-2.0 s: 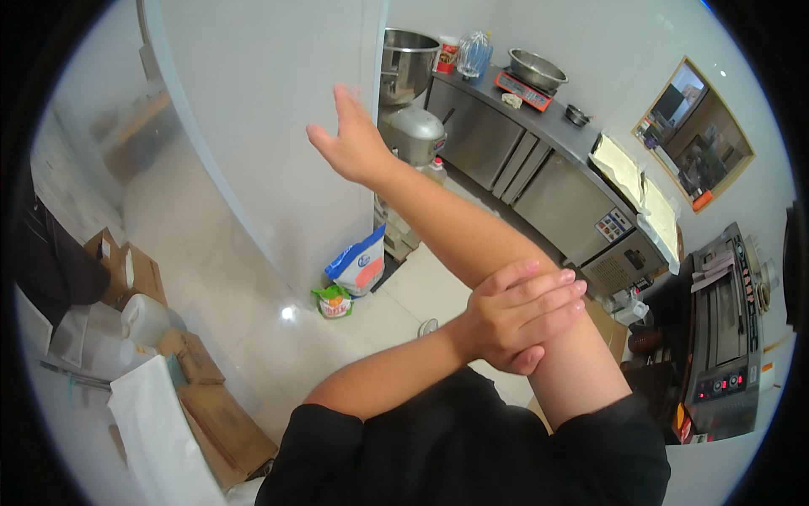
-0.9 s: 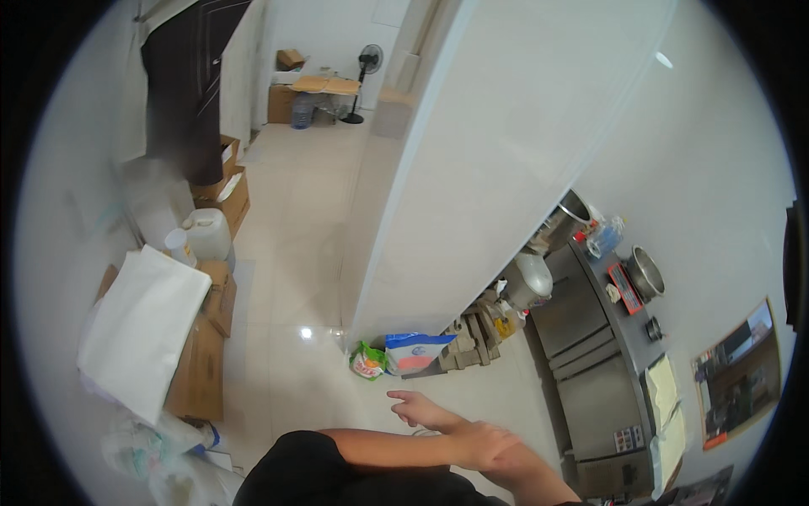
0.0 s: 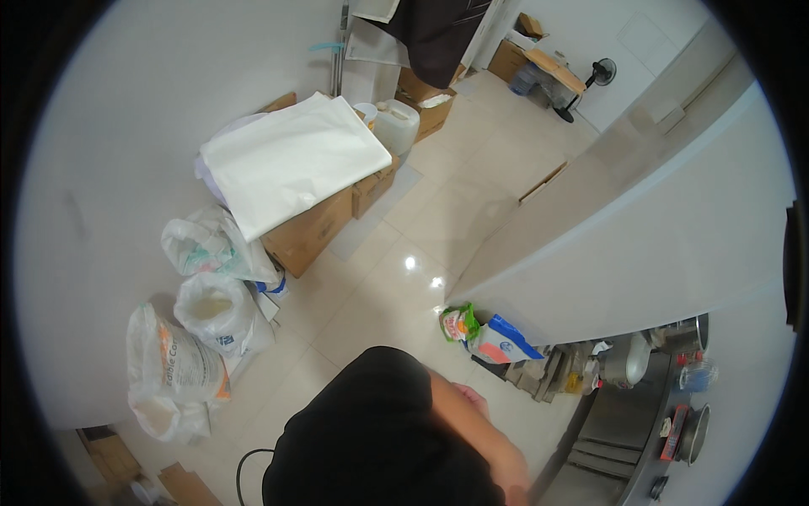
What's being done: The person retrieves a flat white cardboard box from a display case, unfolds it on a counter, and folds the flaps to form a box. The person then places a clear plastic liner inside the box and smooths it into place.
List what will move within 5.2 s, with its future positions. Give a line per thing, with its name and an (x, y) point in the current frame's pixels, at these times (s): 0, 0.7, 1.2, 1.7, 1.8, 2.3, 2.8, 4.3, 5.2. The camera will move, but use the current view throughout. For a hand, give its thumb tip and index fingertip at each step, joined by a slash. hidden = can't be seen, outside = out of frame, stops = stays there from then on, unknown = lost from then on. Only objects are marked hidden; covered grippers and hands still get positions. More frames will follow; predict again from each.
stack of white paper sheets: (293, 161) (293, 161) (293, 161) (293, 161) (293, 161) (292, 168) (292, 170) (289, 169) (280, 176)
left hand: outside/(505, 489) (535, 486)/(547, 479) (481, 362)/(492, 349) (306, 298)/(298, 295) (295, 288)/(284, 285) (267, 238)/(267, 246) (255, 232)/(260, 238) (291, 178)/(282, 162) (280, 176)/(268, 162)
right hand: (458, 392)/(454, 383) (572, 380)/(568, 388) (594, 342)/(580, 360) (617, 395)/(607, 397) (604, 377)/(600, 370) (432, 221)/(426, 221) (359, 192)/(360, 202) (334, 168)/(333, 180) (444, 271)/(442, 275)

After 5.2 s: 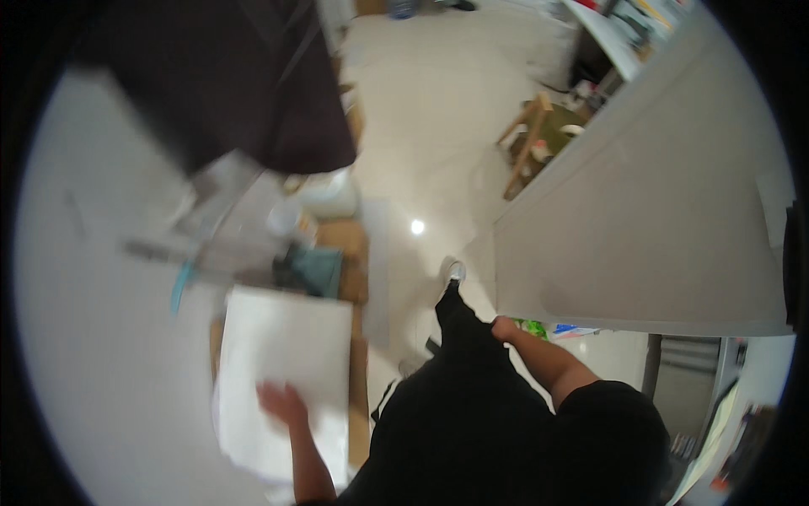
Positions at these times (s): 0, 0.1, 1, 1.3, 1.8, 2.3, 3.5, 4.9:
left hand: (287, 385)/(263, 383) (281, 387)/(261, 387) (386, 133)/(382, 141) (380, 83)/(380, 90) (413, 53)/(412, 59) (426, 25)/(422, 28) outside (617, 28)/(625, 28)
right hand: (493, 328)/(492, 329) (487, 316)/(486, 318) (480, 139)/(486, 156) (493, 141)/(491, 151) (502, 61)/(501, 68) (510, 49)/(512, 53) (572, 20)/(573, 22) (566, 5)/(568, 7)

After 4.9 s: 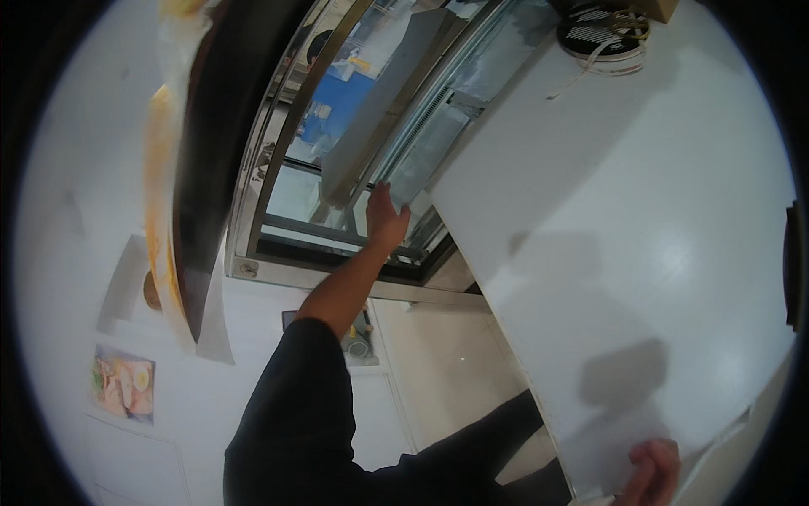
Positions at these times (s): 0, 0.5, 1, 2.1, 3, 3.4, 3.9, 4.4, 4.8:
large flat white cardboard box with deer logo: (377, 108) (385, 89) (400, 82) hidden hidden hidden hidden hidden hidden
left hand: (404, 205)/(385, 182) (382, 142)/(365, 131) (374, 143)/(371, 137) outside outside/(502, 502) outside outside outside outside

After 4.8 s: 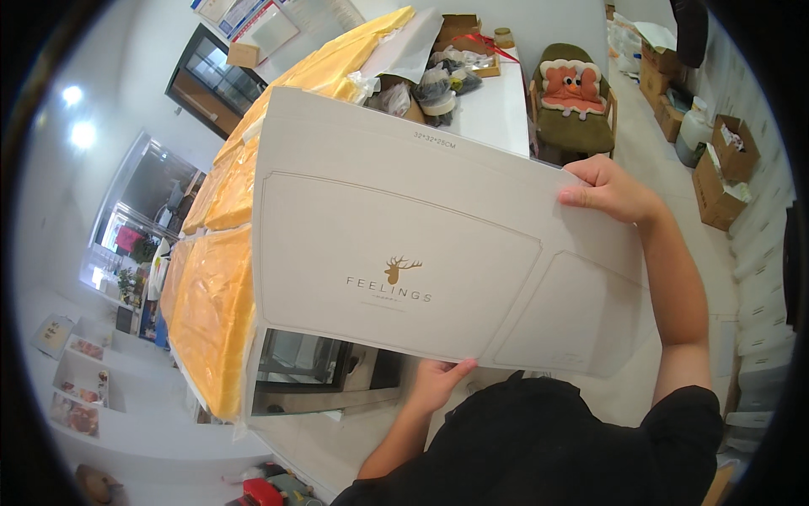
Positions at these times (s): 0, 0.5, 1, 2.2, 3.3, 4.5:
large flat white cardboard box with deer logo: (449, 247) (450, 212) (554, 135) (416, 245) hidden hidden
left hand: (471, 362)/(470, 344) (450, 332)/(449, 319) (445, 309)/(443, 296) (399, 382)/(405, 375) (361, 468)/(367, 469) (377, 455)/(379, 457)
right hand: (560, 198)/(566, 205) (566, 171)/(564, 176) (648, 101)/(639, 91) (474, 248)/(473, 237) (280, 268)/(282, 264) (337, 288)/(332, 289)

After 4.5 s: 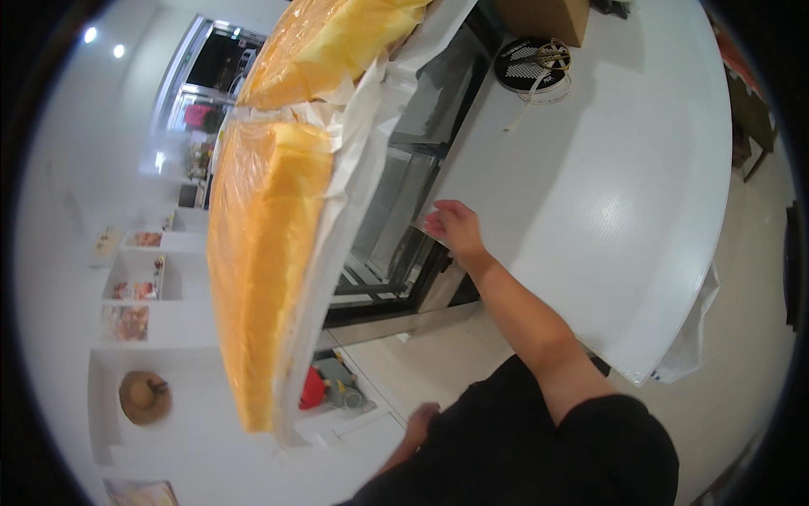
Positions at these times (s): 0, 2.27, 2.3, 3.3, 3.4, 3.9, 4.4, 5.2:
smaller flat white cardboard box with deer logo: hidden (446, 120) (446, 120) (426, 136) (422, 137) (415, 153) (417, 245) (624, 232)
left hand: (437, 410)/(438, 408) (431, 150)/(436, 149) (431, 150)/(436, 149) (400, 172)/(399, 176) (392, 183)/(392, 185) (377, 215)/(382, 210) (427, 281)/(428, 264) (545, 403)/(550, 382)
right hand: (443, 207)/(433, 204) (654, 263)/(634, 269) (654, 263)/(634, 268) (672, 294)/(648, 294) (676, 308)/(651, 307) (683, 290)/(656, 281) (652, 261)/(631, 257) (680, 260)/(668, 235)

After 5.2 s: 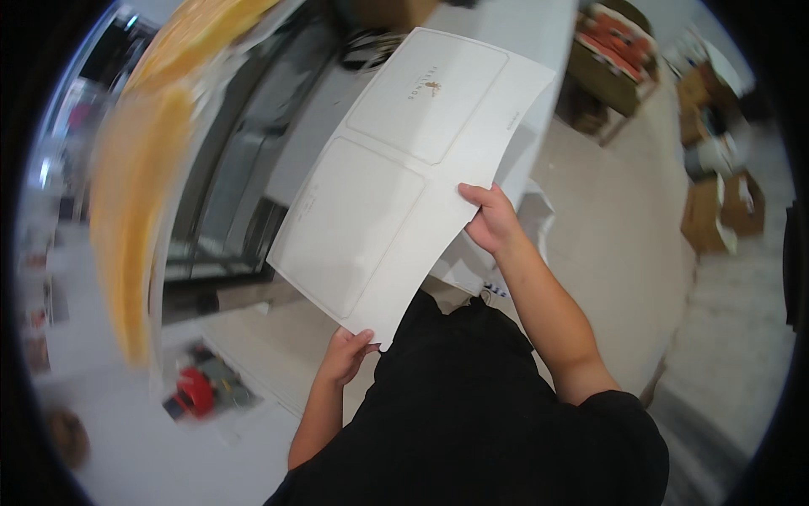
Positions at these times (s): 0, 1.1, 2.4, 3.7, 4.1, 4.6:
smaller flat white cardboard box with deer logo: (404, 171) (547, 159) (533, 148) (635, 158) (612, 168) (618, 149)
left hand: (368, 331)/(373, 315) (413, 240)/(418, 220) (422, 134)/(436, 118) (523, 260)/(545, 215) (487, 280)/(513, 219) (442, 251)/(454, 214)
right hand: (460, 184)/(452, 169) (658, 263)/(650, 215) (711, 208)/(711, 170) (747, 337)/(759, 263) (746, 347)/(746, 258) (762, 259)/(718, 167)

